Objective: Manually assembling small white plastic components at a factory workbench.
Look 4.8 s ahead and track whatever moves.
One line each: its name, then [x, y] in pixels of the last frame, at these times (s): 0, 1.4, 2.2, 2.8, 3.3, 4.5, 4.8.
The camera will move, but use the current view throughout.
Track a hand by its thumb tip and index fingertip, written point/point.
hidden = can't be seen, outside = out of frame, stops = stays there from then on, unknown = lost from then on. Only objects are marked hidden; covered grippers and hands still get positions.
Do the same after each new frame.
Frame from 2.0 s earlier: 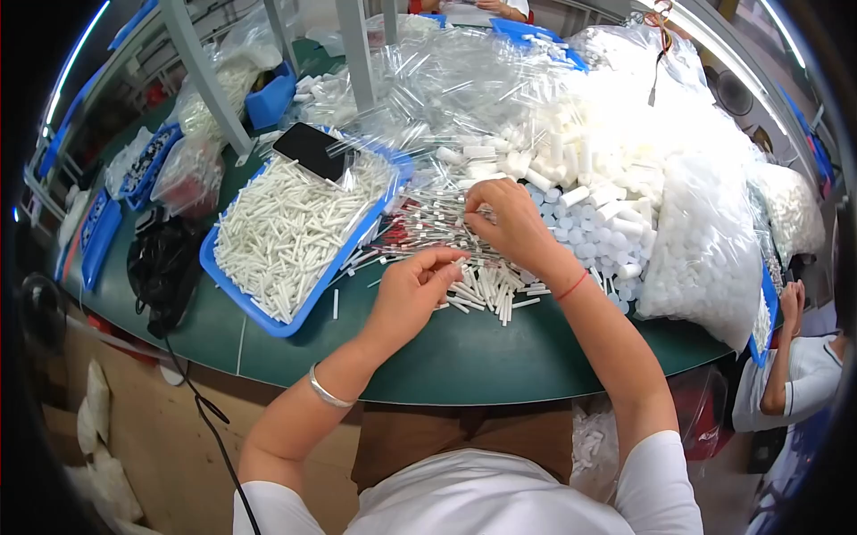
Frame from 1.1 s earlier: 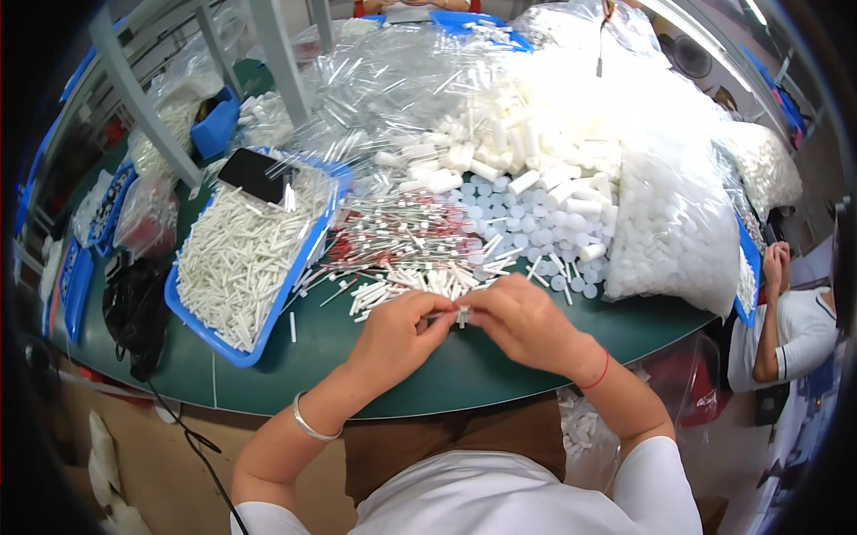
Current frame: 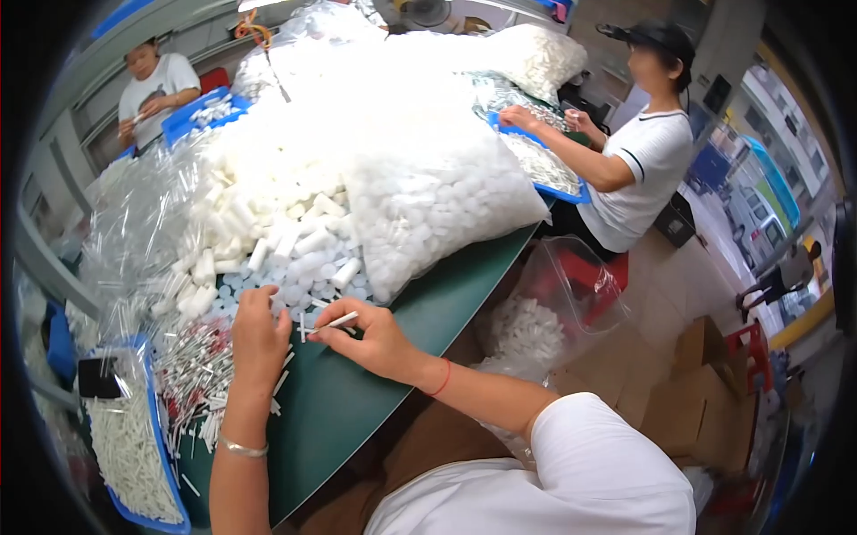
white foam cylinder: hidden hidden [268, 245] [286, 335] [272, 344] [258, 330] [265, 347]
thin white sleeve: [343, 318] [340, 332] [331, 293] [293, 321] hidden hidden hidden
translucent round cap: hidden [311, 349] [317, 316] hidden hidden hidden hidden
clear plastic tube: hidden hidden hidden hidden hidden [232, 347] [247, 359]
left hand: [281, 310]/[276, 289] [313, 361]/[305, 343] [269, 256]/[263, 254] [284, 346]/[283, 325] [265, 361]/[268, 349] [236, 359]/[233, 337] [256, 365]/[249, 347]
right hand: [325, 332]/[321, 322] [323, 347]/[318, 340] [322, 306]/[315, 306] [300, 332]/[296, 319] [297, 336]/[282, 335] [267, 338]/[252, 316] [271, 357]/[252, 338]

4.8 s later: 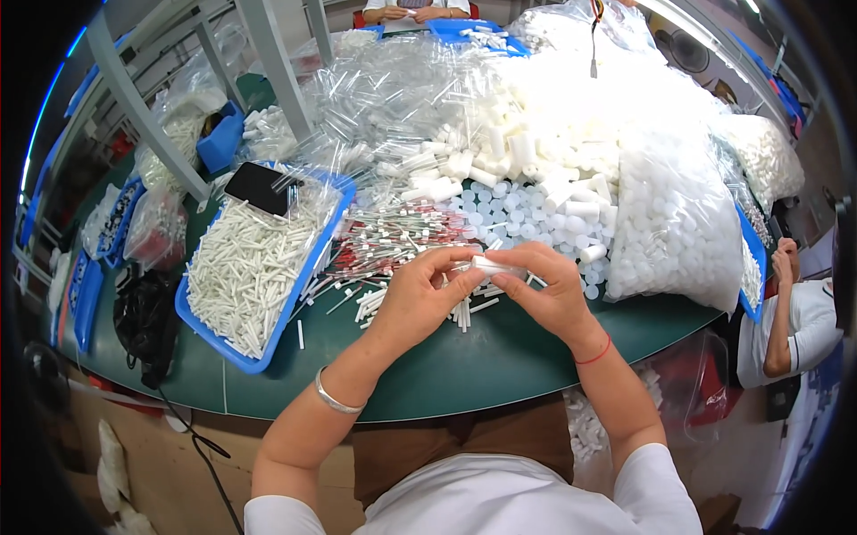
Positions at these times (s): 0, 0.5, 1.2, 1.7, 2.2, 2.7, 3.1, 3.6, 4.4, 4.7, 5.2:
white foam cylinder: [498, 266] [470, 292] [500, 377] [556, 424] [545, 411] [540, 411] [543, 413] [546, 423] [561, 430] [551, 427] [550, 430]
translucent round cap: hidden hidden [507, 358] [545, 408] [538, 396] [542, 395] [543, 394] [548, 403] [555, 414] [546, 410] [544, 414]
clear plastic tube: [467, 265] [465, 294] hidden hidden hidden hidden hidden hidden hidden hidden hidden
left hand: [477, 276]/[473, 256] [485, 300]/[466, 302] [492, 341]/[513, 382] [536, 410]/[563, 404] [531, 398]/[560, 392] [531, 406]/[546, 395] [534, 400]/[550, 401] [540, 402]/[558, 411] [557, 427]/[562, 419] [551, 421]/[548, 418] [544, 412]/[550, 427]
right hand: [500, 278]/[496, 252] [483, 310]/[477, 267] [522, 386]/[532, 339] [546, 427]/[545, 422] [535, 410]/[544, 406] [550, 402]/[530, 419] [555, 402]/[531, 419] [542, 449]/[559, 396] [567, 451]/[581, 404] [554, 452]/[559, 422] [558, 449]/[565, 424]

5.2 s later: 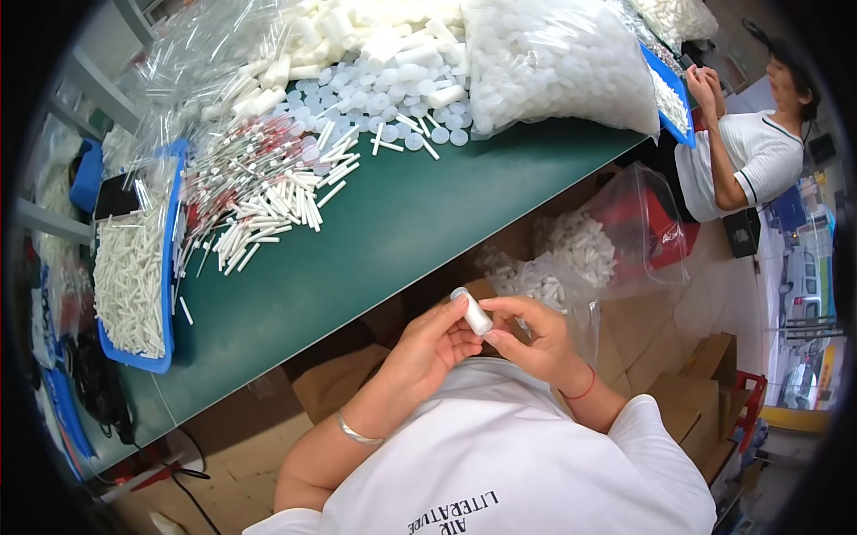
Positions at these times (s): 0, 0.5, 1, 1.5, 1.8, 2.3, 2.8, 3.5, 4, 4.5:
white foam cylinder: [474, 313] [464, 304] [452, 291] [465, 310] [485, 321] hidden hidden hidden hidden hidden
thin white sleeve: [186, 310] [186, 310] [186, 310] [186, 310] [186, 310] [186, 310] [183, 303] [218, 300] [222, 261] [255, 236]
metal pin with red wires: hidden hidden hidden hidden hidden hidden hidden [188, 256] [217, 214] [265, 223]
translucent round cap: [459, 296] [460, 291] [442, 276] [455, 290] [478, 300] hidden hidden hidden hidden hidden
left hand: [457, 294]/[474, 309] [460, 303]/[459, 288] [432, 284]/[461, 277] [445, 292]/[472, 298] [470, 301]/[491, 313] [492, 345]/[494, 321] [212, 319]/[195, 305] [223, 306]/[217, 303] [229, 269]/[226, 256] [257, 247]/[262, 232]
right hand: [494, 333]/[488, 301] [472, 322]/[457, 325] [464, 295]/[460, 318] [480, 334]/[470, 277] [494, 340]/[483, 288] [554, 349]/[570, 306] [335, 255]/[314, 231] [212, 263]/[203, 260] [235, 210]/[223, 205] [291, 214]/[274, 215]

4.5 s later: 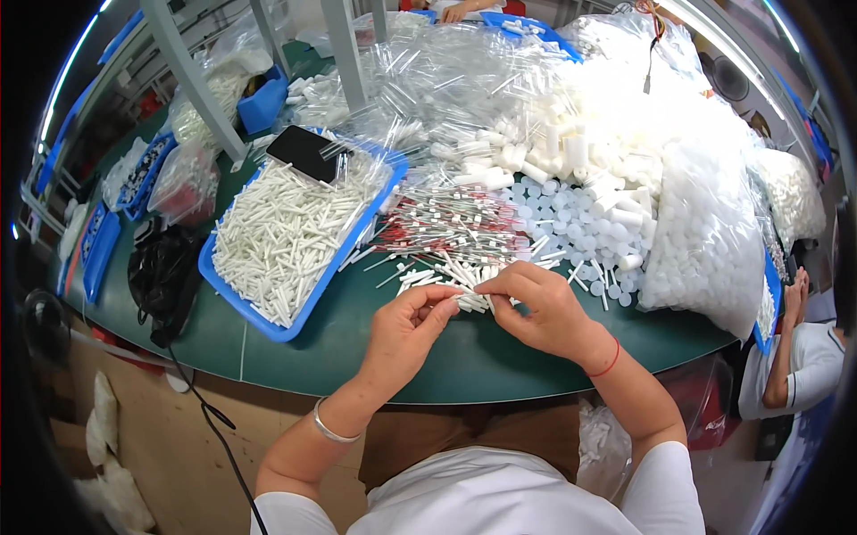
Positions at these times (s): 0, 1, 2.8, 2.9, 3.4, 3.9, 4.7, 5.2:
thin white sleeve: [458, 296] [533, 241] [601, 223] [600, 224] [606, 219] [587, 230] [604, 218] [581, 213]
metal pin with red wires: [474, 292] [539, 242] [567, 220] [566, 220] [573, 219] [561, 230] [556, 219] [553, 220]
translucent round cap: hidden hidden [538, 213] [538, 213] [541, 220] [549, 230] [574, 220] [568, 222]
left hand: [452, 304]/[456, 292] [529, 256]/[528, 243] [535, 216]/[536, 203] [536, 217]/[534, 202] [538, 219]/[539, 210] [544, 227]/[545, 225] [490, 185]/[479, 174] [494, 172]/[494, 163]
right hand: [498, 298]/[488, 292] [543, 264]/[541, 245] [579, 225]/[577, 218] [579, 225]/[577, 218] [584, 223]/[580, 216] [568, 231]/[567, 226] [589, 213]/[579, 213] [572, 222]/[562, 213]

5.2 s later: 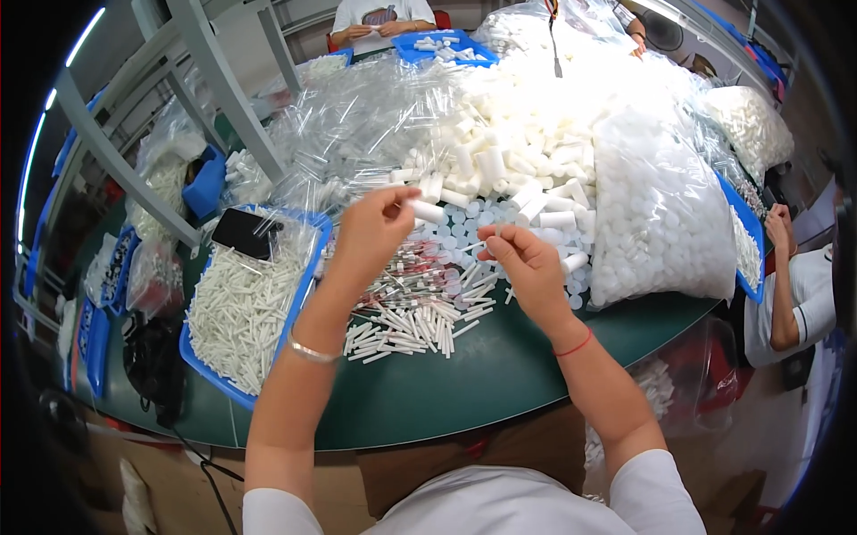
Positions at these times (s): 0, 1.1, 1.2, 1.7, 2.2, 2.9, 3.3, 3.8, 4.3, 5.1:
white foam cylinder: [426, 210] [453, 286] [451, 290] [455, 288] [443, 287] [471, 264] [484, 248] [447, 294] [454, 299] [441, 325]
thin white sleeve: [498, 233] [469, 271] [467, 272] [467, 279] hidden hidden hidden hidden hidden hidden
left hand: [406, 213]/[407, 203] [448, 282]/[462, 277] [446, 286]/[462, 281] [449, 292]/[462, 285] [439, 289]/[441, 275] [400, 216]/[400, 209] [438, 254]/[444, 230] [446, 302]/[436, 288] [449, 290]/[458, 303] [434, 286]/[450, 321]
right hand: [492, 243]/[483, 235] [469, 278]/[469, 267] [469, 283]/[468, 273] [472, 292]/[466, 279] [476, 283]/[464, 274] [466, 275]/[472, 258] [482, 261]/[482, 241] [463, 302]/[449, 288] [457, 319]/[446, 274] [450, 324]/[413, 294]

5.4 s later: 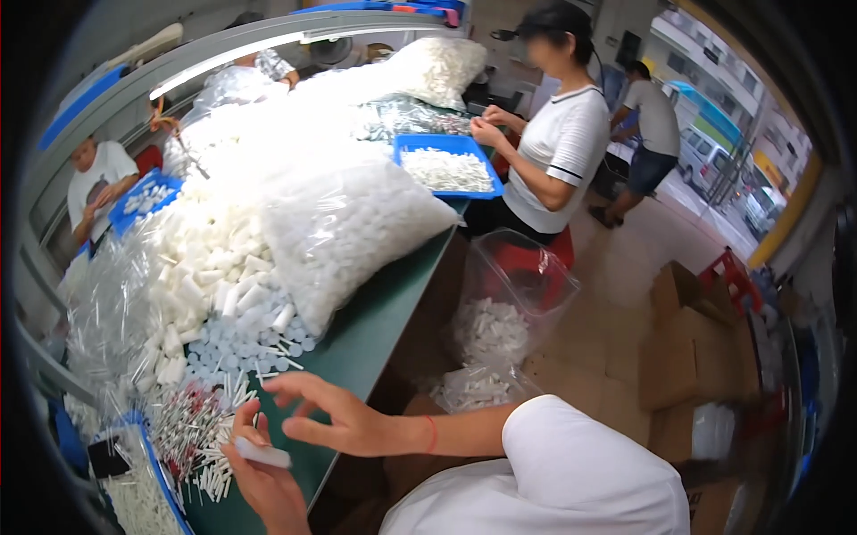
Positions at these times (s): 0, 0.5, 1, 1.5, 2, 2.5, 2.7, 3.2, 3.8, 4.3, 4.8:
white foam cylinder: [266, 455] [405, 440] [385, 432] [369, 435] [390, 447] [435, 445] hidden hidden hidden hidden hidden
translucent round cap: [242, 447] [386, 438] [367, 429] [364, 431] [374, 436] [425, 436] hidden hidden hidden hidden hidden
metal pin with red wires: hidden hidden hidden hidden hidden hidden hidden hidden [188, 402] [237, 403] [246, 421]
left hand: [217, 440]/[253, 433] [365, 442]/[373, 435] [361, 442]/[376, 429] [357, 441]/[371, 427] [363, 444]/[383, 435] [418, 451]/[436, 458] [419, 456]/[416, 444] [276, 443]/[267, 440] [264, 441]/[258, 430] [241, 428]/[237, 413] [251, 432]/[246, 427]
right hand: [288, 430]/[265, 381] [400, 455]/[395, 448] [375, 440]/[377, 431] [364, 435]/[376, 442] [407, 462]/[381, 429] [442, 462]/[423, 429] [495, 424]/[490, 391] [261, 405]/[256, 400] [189, 401]/[191, 397] [246, 397]/[240, 395] [259, 415]/[243, 415]

